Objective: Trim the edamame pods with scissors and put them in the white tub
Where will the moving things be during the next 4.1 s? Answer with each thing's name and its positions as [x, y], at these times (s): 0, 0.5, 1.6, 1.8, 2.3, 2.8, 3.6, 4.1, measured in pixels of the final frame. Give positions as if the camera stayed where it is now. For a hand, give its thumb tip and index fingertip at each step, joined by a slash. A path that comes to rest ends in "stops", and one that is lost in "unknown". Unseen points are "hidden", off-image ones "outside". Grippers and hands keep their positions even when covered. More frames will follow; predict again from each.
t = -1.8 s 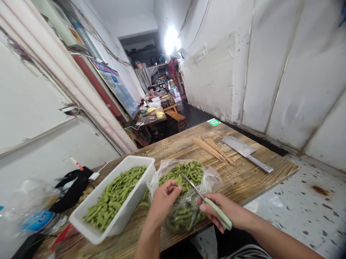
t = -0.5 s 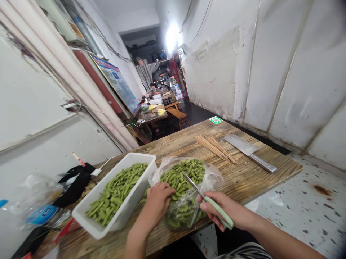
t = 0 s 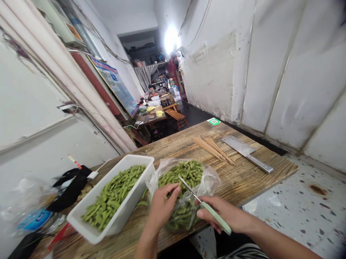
green-handled scissors: [204, 204] [204, 201] [205, 198] [205, 197] [206, 199] [204, 201] stops
left hand: [180, 187]/[182, 187] [177, 183]/[178, 182] [123, 182]/[117, 178] [153, 187]/[156, 181] [174, 180]/[177, 178] [181, 184]/[181, 188] [175, 181]/[176, 180] [180, 185]/[182, 183]
right hand: [197, 213]/[196, 212] [196, 208]/[197, 210] [198, 203]/[198, 208] [198, 201]/[198, 205] [198, 203]/[199, 207] [196, 208]/[196, 209] stops

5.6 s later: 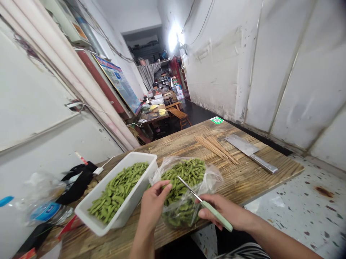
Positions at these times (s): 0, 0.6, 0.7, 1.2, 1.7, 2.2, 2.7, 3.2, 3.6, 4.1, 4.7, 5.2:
green edamame pod: [171, 185] [179, 187] [180, 186] hidden hidden hidden hidden hidden hidden hidden hidden hidden
left hand: [172, 184]/[171, 182] [182, 187]/[182, 187] [179, 187]/[179, 186] [168, 182]/[170, 181] [181, 183]/[183, 181] [182, 185]/[183, 185] [183, 185]/[183, 185] [180, 180]/[177, 183] [180, 180]/[175, 188] [133, 176]/[127, 172] [173, 180]/[178, 181] [177, 181]/[180, 187]
right hand: [198, 214]/[200, 213] [196, 218]/[203, 217] [197, 214]/[202, 213] [199, 205]/[200, 203] [201, 206]/[201, 204] [198, 209]/[200, 208] [195, 211]/[203, 211] [200, 208]/[199, 207] [198, 210]/[198, 210] [200, 204]/[200, 205] [199, 208]/[199, 209] [200, 209]/[201, 212]

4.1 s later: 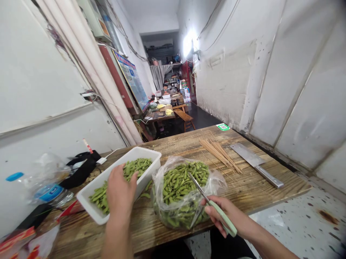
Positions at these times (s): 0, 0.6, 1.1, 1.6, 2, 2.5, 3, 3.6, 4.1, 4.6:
left hand: [140, 170]/[134, 165] [177, 180]/[181, 181] [181, 181]/[183, 187] [191, 186]/[190, 190] [187, 180]/[182, 182] [190, 182]/[185, 186] [149, 170]/[148, 167] [189, 182]/[187, 183] [187, 182]/[181, 184] [186, 180]/[178, 185]
right hand: [203, 208]/[202, 209] [203, 211]/[201, 213] [203, 212]/[203, 217] [201, 212]/[204, 215] [204, 212]/[200, 214] [201, 211]/[201, 215] [203, 206]/[202, 210] [202, 206]/[201, 211] [202, 210]/[202, 213] [202, 213]/[200, 216]

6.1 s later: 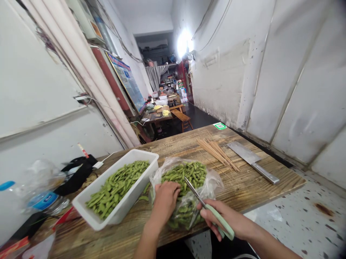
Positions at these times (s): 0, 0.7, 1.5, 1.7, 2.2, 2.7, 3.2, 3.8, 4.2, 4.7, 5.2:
left hand: [178, 189]/[182, 189] [184, 187]/[184, 185] [183, 182]/[176, 186] [184, 182]/[177, 186] [166, 179]/[167, 177] [185, 184]/[188, 187] [187, 184]/[186, 191] [187, 186]/[186, 190] [182, 179]/[178, 180] [183, 180]/[180, 182] [182, 182]/[179, 186]
right hand: [200, 211]/[199, 214] [197, 211]/[198, 215] [198, 211]/[198, 215] [198, 210]/[199, 214] [203, 203]/[203, 208] [203, 209]/[202, 211] [202, 212]/[201, 213] [199, 213]/[203, 214] [200, 212]/[198, 214] [197, 211]/[196, 211] [195, 210]/[197, 213]

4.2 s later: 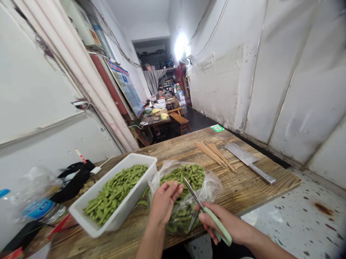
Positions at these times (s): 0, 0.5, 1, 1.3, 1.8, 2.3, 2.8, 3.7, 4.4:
left hand: [180, 182]/[176, 183] [181, 183]/[178, 185] [180, 184]/[177, 189] [133, 174]/[128, 172] [170, 175]/[171, 176] [186, 187]/[185, 191] [185, 185]/[181, 183] [186, 189]/[184, 190] [174, 180]/[175, 182]
right hand: [199, 214]/[197, 217] [196, 214]/[195, 214] [193, 213]/[195, 216] [199, 208]/[198, 210] [199, 207]/[197, 210] [197, 213]/[196, 214] [195, 212]/[199, 216] [195, 218]/[202, 218] [200, 209]/[201, 218]

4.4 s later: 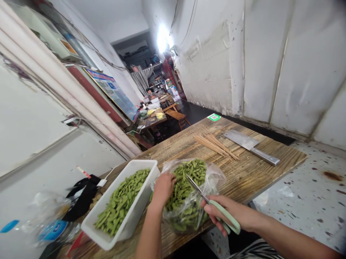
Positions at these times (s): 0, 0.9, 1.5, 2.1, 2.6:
green-handled scissors: [211, 202] [206, 203] [206, 203] [206, 202] [205, 206]
left hand: [176, 179]/[178, 181] [183, 184]/[181, 184] [185, 185]/[184, 186] [181, 185]/[178, 183] [184, 188]/[185, 197]
right hand: [203, 206]/[207, 213] [197, 219]/[204, 214] [197, 211]/[204, 214] [197, 213]/[198, 210] [198, 220]/[201, 212]

